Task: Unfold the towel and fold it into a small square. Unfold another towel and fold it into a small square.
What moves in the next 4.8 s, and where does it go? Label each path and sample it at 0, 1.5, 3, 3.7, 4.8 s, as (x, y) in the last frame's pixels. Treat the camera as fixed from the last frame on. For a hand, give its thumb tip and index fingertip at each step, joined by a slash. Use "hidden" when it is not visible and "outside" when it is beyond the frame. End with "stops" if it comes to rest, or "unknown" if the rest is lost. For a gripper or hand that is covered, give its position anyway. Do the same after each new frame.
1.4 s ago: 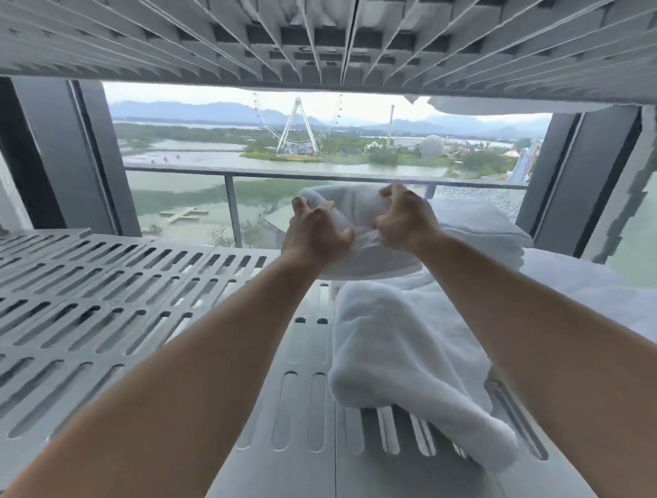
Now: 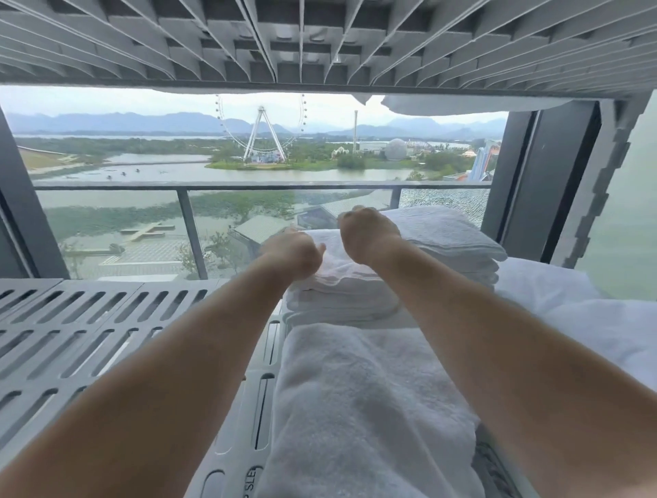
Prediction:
white hand towel: (370, 411) (363, 426) (77, 439) outside outside
left hand: (318, 242)/(306, 249) (353, 365)/(339, 362) (24, 356)/(47, 345) outside outside
right hand: (360, 230)/(348, 225) (370, 280)/(358, 287) (102, 327)/(123, 338) outside outside

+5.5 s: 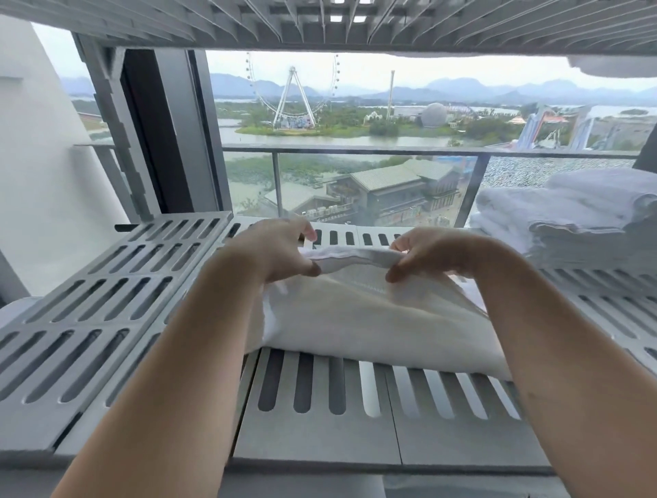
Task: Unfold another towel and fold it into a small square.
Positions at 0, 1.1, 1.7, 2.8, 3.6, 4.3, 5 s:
white hand towel: (370, 308) (354, 304) (345, 305) (373, 386) (344, 354) (344, 342) (347, 330)
left hand: (314, 271)/(314, 247) (281, 262)/(269, 231) (285, 295)/(289, 302) (229, 421)/(266, 405) (292, 301)/(293, 289) (316, 274)/(302, 257) (294, 322)/(264, 293)
right hand: (391, 283)/(395, 274) (371, 283)/(368, 281) (399, 299)/(387, 297) (471, 475)/(476, 469) (389, 320)/(391, 299) (374, 278)/(380, 260) (411, 327)/(422, 301)

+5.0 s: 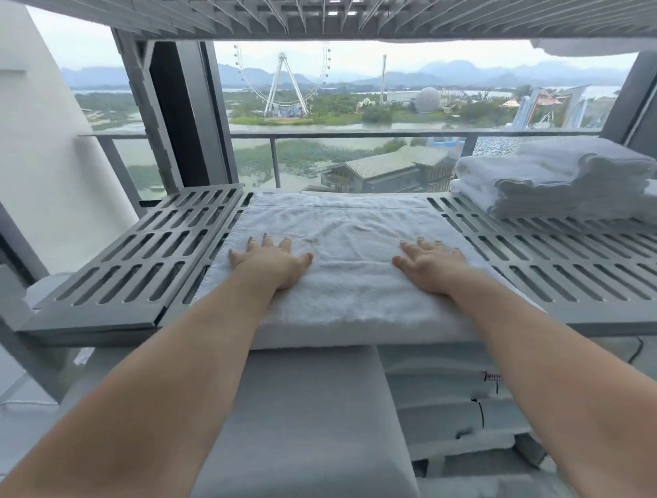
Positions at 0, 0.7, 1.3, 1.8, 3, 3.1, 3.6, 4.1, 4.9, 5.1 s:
white hand towel: (349, 262) (358, 267) (363, 268) (361, 253) (347, 236) stops
left hand: (309, 252)/(283, 237) (335, 347)/(340, 289) (294, 337)/(313, 314) (280, 257)/(286, 256) (293, 215)/(295, 217) (294, 216)/(295, 217) (293, 212)/(295, 215) (329, 220)/(321, 216) (314, 209)/(311, 216) (310, 215)/(309, 222)
right hand: (398, 256)/(407, 241) (393, 354)/(390, 288) (447, 322)/(435, 303) (464, 261)/(450, 251) (406, 223)/(407, 226) (406, 224)/(407, 226) (405, 216)/(410, 218) (416, 218)/(415, 222) (382, 215)/(383, 216) (387, 221)/(384, 220)

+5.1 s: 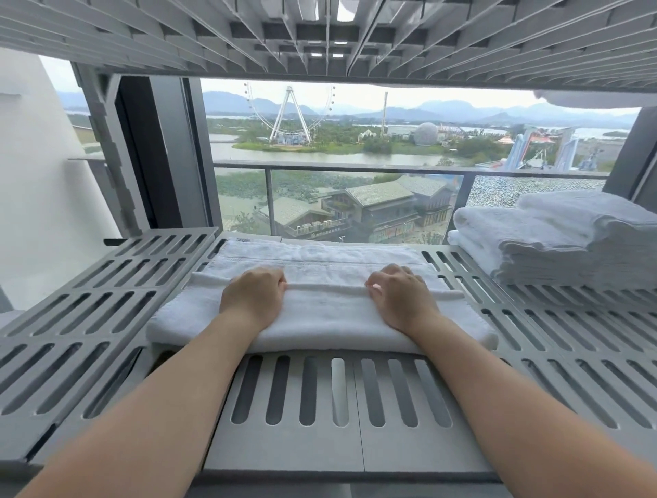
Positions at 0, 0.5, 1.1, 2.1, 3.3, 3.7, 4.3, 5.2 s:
white hand towel: (324, 298) (321, 296) (330, 300) (317, 303) (326, 295) (329, 309) (336, 313) (327, 310)
left hand: (281, 276)/(280, 284) (271, 279)/(284, 279) (314, 273)/(306, 270) (278, 252)/(289, 240) (288, 249)/(269, 253) (278, 278)/(268, 273) (236, 311)/(242, 317) (320, 277)/(314, 264)
right hand: (373, 287)/(370, 283) (379, 291)/(379, 278) (380, 272)/(383, 277) (370, 253)/(359, 248) (383, 260)/(388, 254) (409, 292)/(409, 293) (448, 319)/(427, 309) (388, 301)/(371, 283)

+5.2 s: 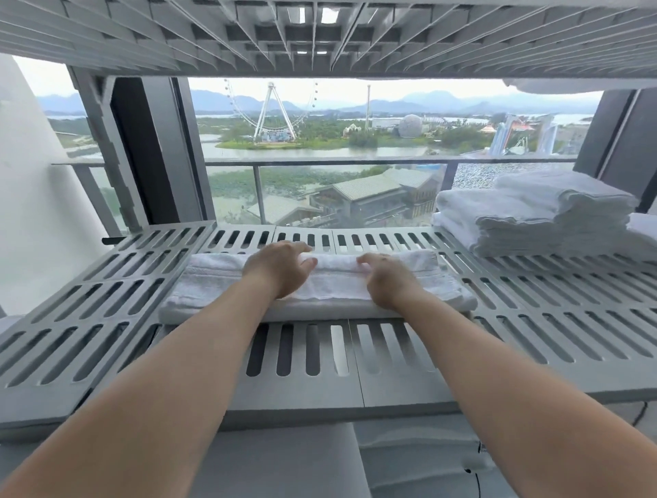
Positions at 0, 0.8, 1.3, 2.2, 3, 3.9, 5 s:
white hand towel: (323, 286) (298, 291) (306, 291) (330, 291) (324, 288) (255, 283) (252, 292)
left hand: (315, 256)/(309, 246) (343, 275)/(325, 252) (402, 288)/(388, 263) (405, 290)/(389, 263) (345, 278)/(333, 254) (185, 257)/(198, 261) (182, 271)/(195, 234)
right hand: (378, 275)/(362, 260) (395, 269)/(412, 255) (430, 270)/(436, 262) (427, 251)/(426, 258) (416, 230)/(419, 240) (223, 227)/(241, 234) (203, 284)/(218, 247)

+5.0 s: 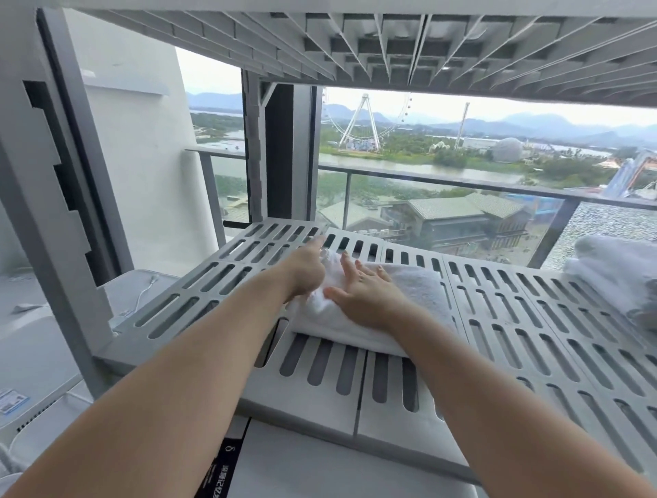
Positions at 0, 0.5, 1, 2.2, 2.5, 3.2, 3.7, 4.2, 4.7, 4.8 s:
white hand towel: (370, 306) (366, 307) (371, 311) (542, 349) (567, 347) (639, 298) outside outside outside outside
left hand: (310, 270)/(324, 237) (320, 275)/(328, 243) (369, 271)/(367, 264) (527, 347)/(506, 315) (558, 348)/(522, 329) (607, 303)/(603, 272) outside outside outside outside
right hand: (330, 288)/(343, 253) (369, 288)/(380, 267) (369, 298)/(386, 278) (562, 366)/(569, 336) (613, 371)/(633, 344) outside outside outside outside outside

